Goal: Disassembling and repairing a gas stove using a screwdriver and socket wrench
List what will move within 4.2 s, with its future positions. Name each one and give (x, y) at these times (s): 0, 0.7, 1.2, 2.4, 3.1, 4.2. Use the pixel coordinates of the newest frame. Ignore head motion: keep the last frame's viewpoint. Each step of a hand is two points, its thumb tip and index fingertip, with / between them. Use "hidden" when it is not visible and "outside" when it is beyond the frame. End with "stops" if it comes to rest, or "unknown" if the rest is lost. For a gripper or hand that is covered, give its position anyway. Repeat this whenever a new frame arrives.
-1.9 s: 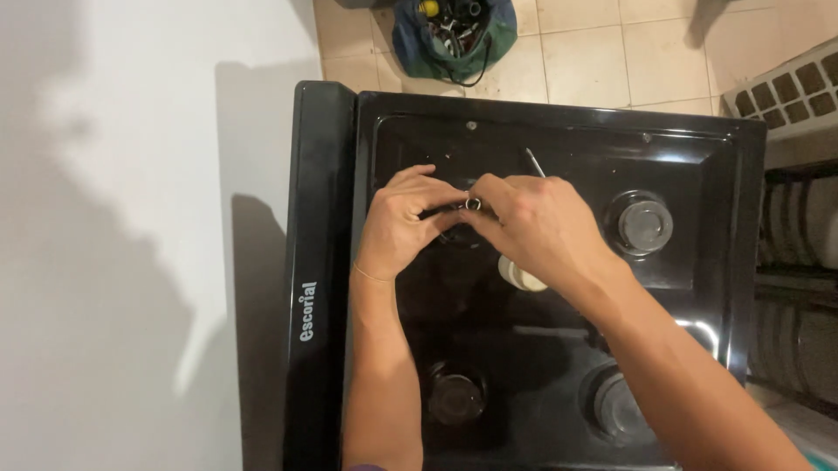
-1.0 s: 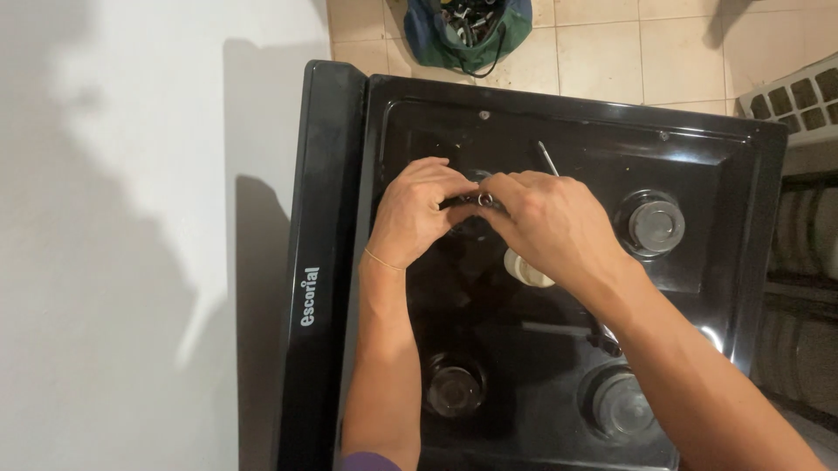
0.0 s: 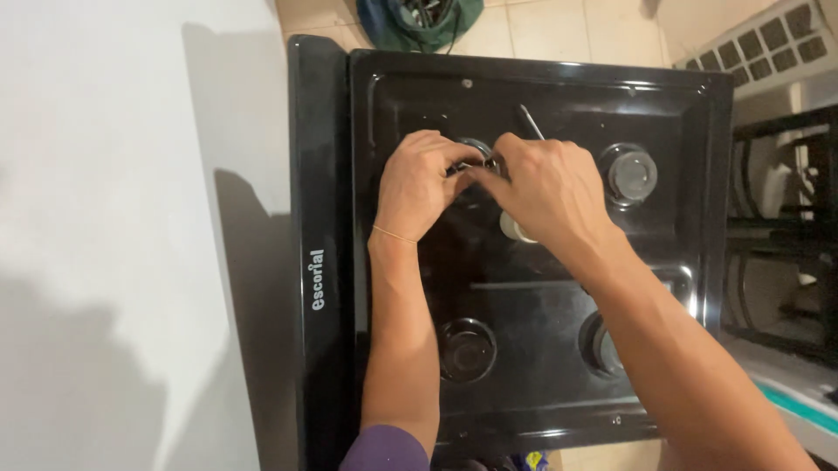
black gas stove: (511, 251) (511, 251) (511, 251) (505, 277) (495, 259) (639, 212)
silver socket extension bar: (482, 165) (472, 159) (456, 163) (760, 35) stops
left hand: (487, 173)/(482, 158) (480, 176)/(473, 161) (474, 179)/(475, 165) (333, 321)/(265, 294) (331, 311)/(305, 339) (528, 119)/(493, 132)
right hand: (484, 177)/(504, 164) (472, 176)/(504, 170) (536, 198)/(540, 143) (734, 375)/(736, 350) (748, 386)/(737, 358) (783, 391)/(765, 388)

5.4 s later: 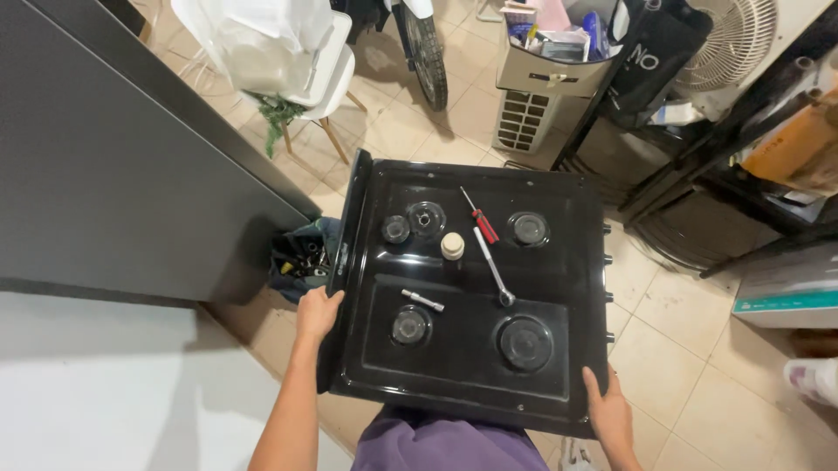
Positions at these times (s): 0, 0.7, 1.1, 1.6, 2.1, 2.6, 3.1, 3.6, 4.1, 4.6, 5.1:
black gas stove: (469, 290) (473, 231) stops
red-handled screwdriver: (479, 217) (479, 217) (479, 217) (479, 217) (479, 217) (479, 217) (482, 155) (488, 162) stops
silver ratchet wrench: (492, 267) (492, 267) (492, 267) (492, 267) (492, 267) (492, 267) (492, 267) (518, 255) (517, 248) (581, 216) (556, 179)
silver socket extension bar: (423, 301) (423, 301) (423, 301) (423, 301) (423, 301) (423, 301) (423, 301) (423, 301) (423, 301) (423, 301) (437, 243)
small cream plastic bottle: (452, 246) (452, 246) (452, 246) (452, 246) (452, 246) (452, 246) (452, 246) (452, 246) (477, 220) (540, 208) (520, 170)
left hand: (341, 292)/(334, 300) (354, 225)/(346, 228) (387, 236)/(376, 211) (462, 227)/(461, 218) (442, 206)/(443, 198) (442, 220)/(441, 209) (439, 221)/(437, 211) (437, 194)/(435, 182) (470, 196)/(465, 169) (531, 207)/(528, 175) (425, 234)/(424, 222)
right hand: (588, 369)/(606, 363) (577, 307)/(596, 314) (621, 330)/(631, 328) (547, 229)/(551, 221) (507, 207)/(508, 203) (511, 192)/(509, 187) (474, 159)/(479, 147) (489, 212)/(503, 213) (507, 231)/(520, 233) (567, 224)/(577, 228) (564, 199)/(570, 197)

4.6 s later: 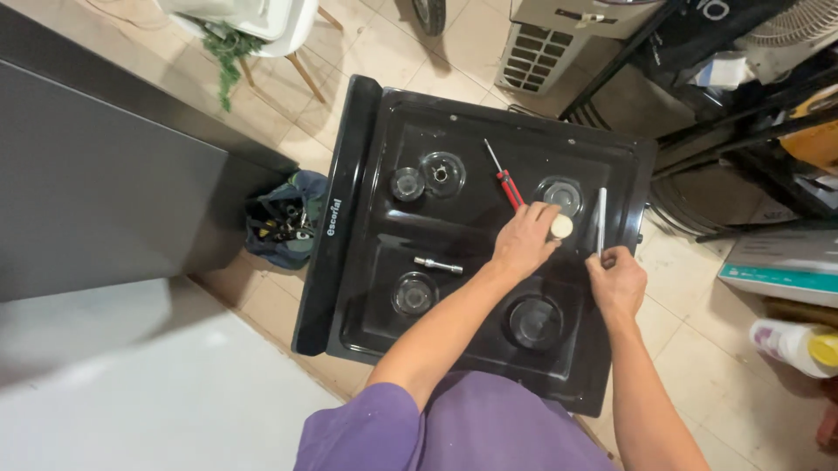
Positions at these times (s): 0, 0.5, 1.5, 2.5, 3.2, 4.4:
silver ratchet wrench: (601, 225) (584, 205) stops
silver socket extension bar: (439, 264) (439, 265) (442, 162) (440, 165) (434, 165) (440, 168)
left hand: (555, 247)/(556, 209) (427, 269)/(426, 255) (440, 171)/(441, 165) (436, 175)/(437, 168) stops
right hand: (591, 259)/(601, 261) (597, 244)/(603, 241) (441, 168)/(446, 164) (436, 167)/(441, 162) (438, 169)/(447, 165) (442, 167)/(452, 167)

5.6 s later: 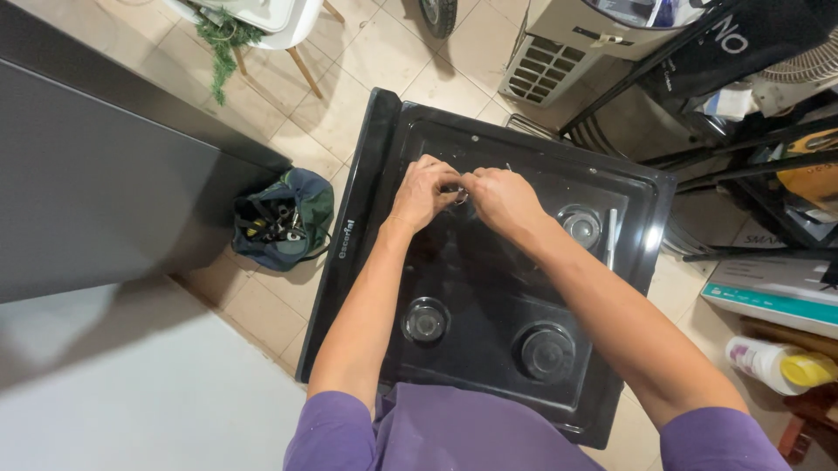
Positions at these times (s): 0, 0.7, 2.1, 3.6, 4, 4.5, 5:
red-handled screwdriver: (508, 166) (508, 166) (508, 166) (500, 197) (477, 187) stops
silver socket extension bar: (461, 191) (513, 186) (483, 246) (469, 285) stops
left hand: (464, 195)/(462, 193) (459, 194)/(454, 196) (473, 261)/(471, 256) (475, 296)/(465, 285) (472, 289)/(465, 278) stops
right hand: (475, 191)/(473, 193) (528, 194)/(524, 175) (496, 258)/(498, 250) (507, 213)/(513, 191) (472, 194)/(477, 182) (465, 193)/(469, 183) (466, 192)/(470, 183)

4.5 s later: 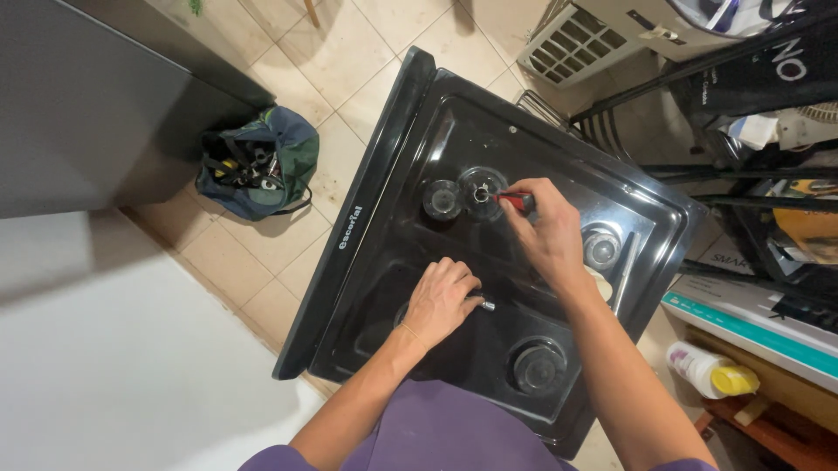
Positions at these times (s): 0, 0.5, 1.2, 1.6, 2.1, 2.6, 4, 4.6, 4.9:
left hand: (480, 302)/(475, 289) (482, 301)/(475, 288) (482, 299)/(476, 288) (482, 300)/(477, 288) (488, 262)/(486, 248) (480, 181)/(484, 169) (489, 200)/(492, 194) (486, 196)/(486, 198) (488, 199)/(487, 199)

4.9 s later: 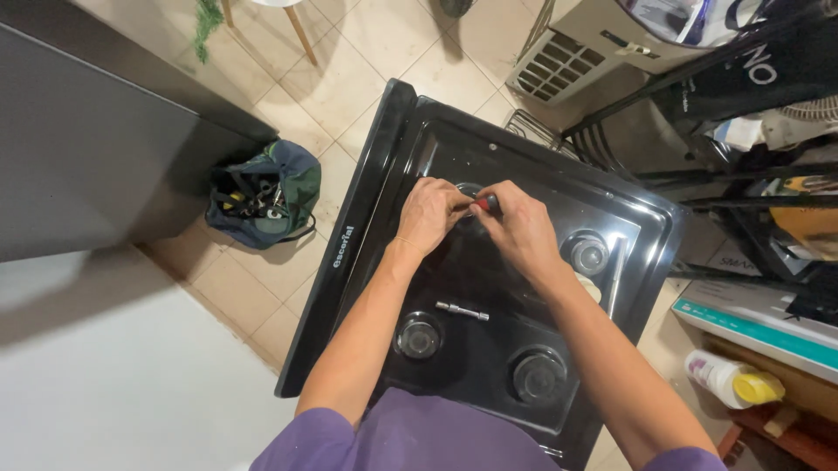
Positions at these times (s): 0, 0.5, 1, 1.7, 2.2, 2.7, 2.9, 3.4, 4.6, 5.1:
red-handled screwdriver: (482, 203) (487, 199) (574, 214) (574, 212) (561, 204) (555, 207) stops
left hand: (473, 211)/(472, 211) (475, 206)/(474, 205) (469, 235)/(465, 212) (515, 396)/(512, 387) outside (483, 252)/(473, 208) (485, 251)/(472, 208) (484, 248)/(470, 208) (479, 246)/(470, 209) (476, 245)/(469, 207)
right hand: (476, 213)/(480, 200) (480, 207)/(487, 194) (575, 214)/(584, 206) (580, 232)/(592, 224) (566, 226)/(575, 204) (560, 230)/(569, 194) stops

